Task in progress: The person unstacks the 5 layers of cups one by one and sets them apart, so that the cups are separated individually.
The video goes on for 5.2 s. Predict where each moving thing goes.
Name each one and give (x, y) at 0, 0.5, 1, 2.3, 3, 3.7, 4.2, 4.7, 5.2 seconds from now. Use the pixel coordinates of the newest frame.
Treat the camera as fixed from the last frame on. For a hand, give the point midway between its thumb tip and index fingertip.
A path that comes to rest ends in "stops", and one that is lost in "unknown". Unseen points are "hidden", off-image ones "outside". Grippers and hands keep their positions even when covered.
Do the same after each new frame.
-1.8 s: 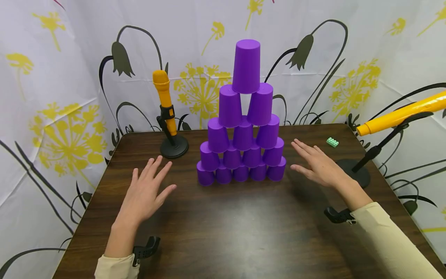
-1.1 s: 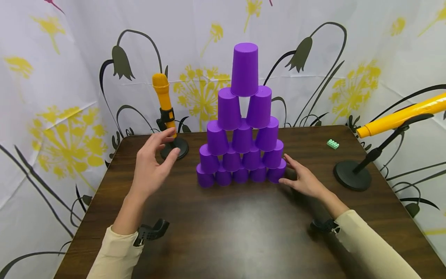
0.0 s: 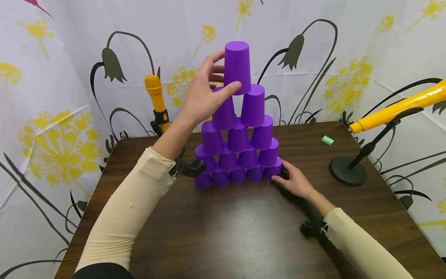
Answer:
purple plastic cup: (238, 67) (226, 63) (139, 118) (112, 183) stops
purple plastic cup: (224, 112) (224, 112) (224, 112) (224, 112) (224, 112) (223, 108) (155, 128) (136, 174) (132, 179)
left hand: (225, 70) (212, 67) (136, 120) (92, 182) (183, 114) (215, 103) (146, 122) (128, 168) (123, 174)

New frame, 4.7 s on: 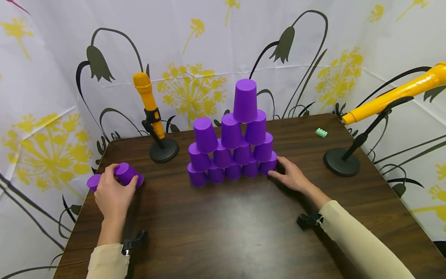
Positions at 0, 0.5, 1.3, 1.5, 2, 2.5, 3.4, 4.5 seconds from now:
purple plastic cup: (129, 175) (125, 181) (122, 181) stops
purple plastic cup: (245, 101) (245, 101) (245, 101) (245, 101) (245, 101) (244, 100) (139, 174) (142, 177)
left hand: (120, 169) (116, 176) (129, 136) (167, 116) (230, 96) (237, 96) (131, 168) (133, 173)

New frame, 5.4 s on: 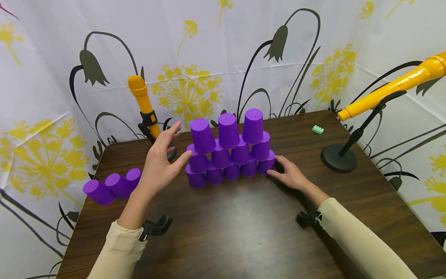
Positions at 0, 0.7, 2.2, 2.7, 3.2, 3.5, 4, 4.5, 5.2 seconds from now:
purple plastic cup: (202, 136) (203, 136) (162, 174) stops
purple plastic cup: (229, 131) (229, 131) (229, 131) (229, 131) (229, 131) (229, 131) (229, 131) (229, 129) (146, 167)
left hand: (179, 139) (193, 134) (153, 169) (153, 172) (151, 169) (161, 149) (210, 128) (221, 126) (134, 165)

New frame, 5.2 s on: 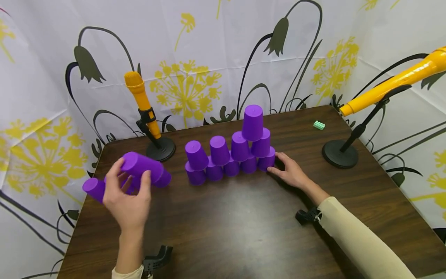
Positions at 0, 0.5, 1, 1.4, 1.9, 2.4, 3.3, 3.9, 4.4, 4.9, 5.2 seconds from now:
purple plastic cup: (142, 167) (93, 206) (97, 207) (102, 205) stops
purple plastic cup: (252, 122) (252, 122) (252, 122) (252, 122) (252, 122) (253, 122) (134, 175) (123, 201) stops
left hand: (131, 164) (80, 201) (81, 204) (98, 170) (220, 126) (248, 119) (127, 172) (114, 195) (112, 192) (173, 165) (189, 150)

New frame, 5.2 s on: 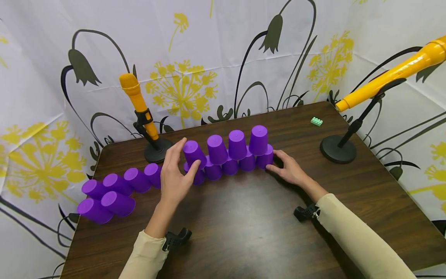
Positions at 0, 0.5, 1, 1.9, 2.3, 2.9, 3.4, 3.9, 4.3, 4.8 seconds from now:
purple plastic cup: (194, 154) (186, 163) (137, 192) stops
purple plastic cup: (217, 150) (217, 150) (217, 150) (217, 150) (217, 150) (218, 149) (172, 169) (158, 191) stops
left hand: (186, 150) (176, 159) (128, 186) (128, 188) (180, 165) (211, 146) (166, 166) (151, 185) (151, 187) (172, 165)

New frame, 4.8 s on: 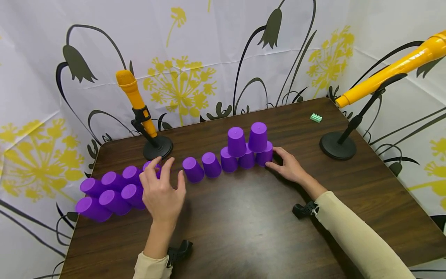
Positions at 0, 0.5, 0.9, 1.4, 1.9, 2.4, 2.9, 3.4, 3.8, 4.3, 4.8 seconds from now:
purple plastic cup: (236, 142) (236, 142) (235, 146) (173, 178) (86, 231) (90, 232) stops
purple plastic cup: (258, 136) (258, 136) (258, 136) (258, 136) (258, 136) (258, 136) (258, 136) (258, 136) (258, 136) (253, 139) (197, 165)
left hand: (171, 164) (224, 145) (229, 144) (164, 175) (73, 223) (76, 230) (97, 202) (229, 164) (250, 135) (245, 136) (186, 163)

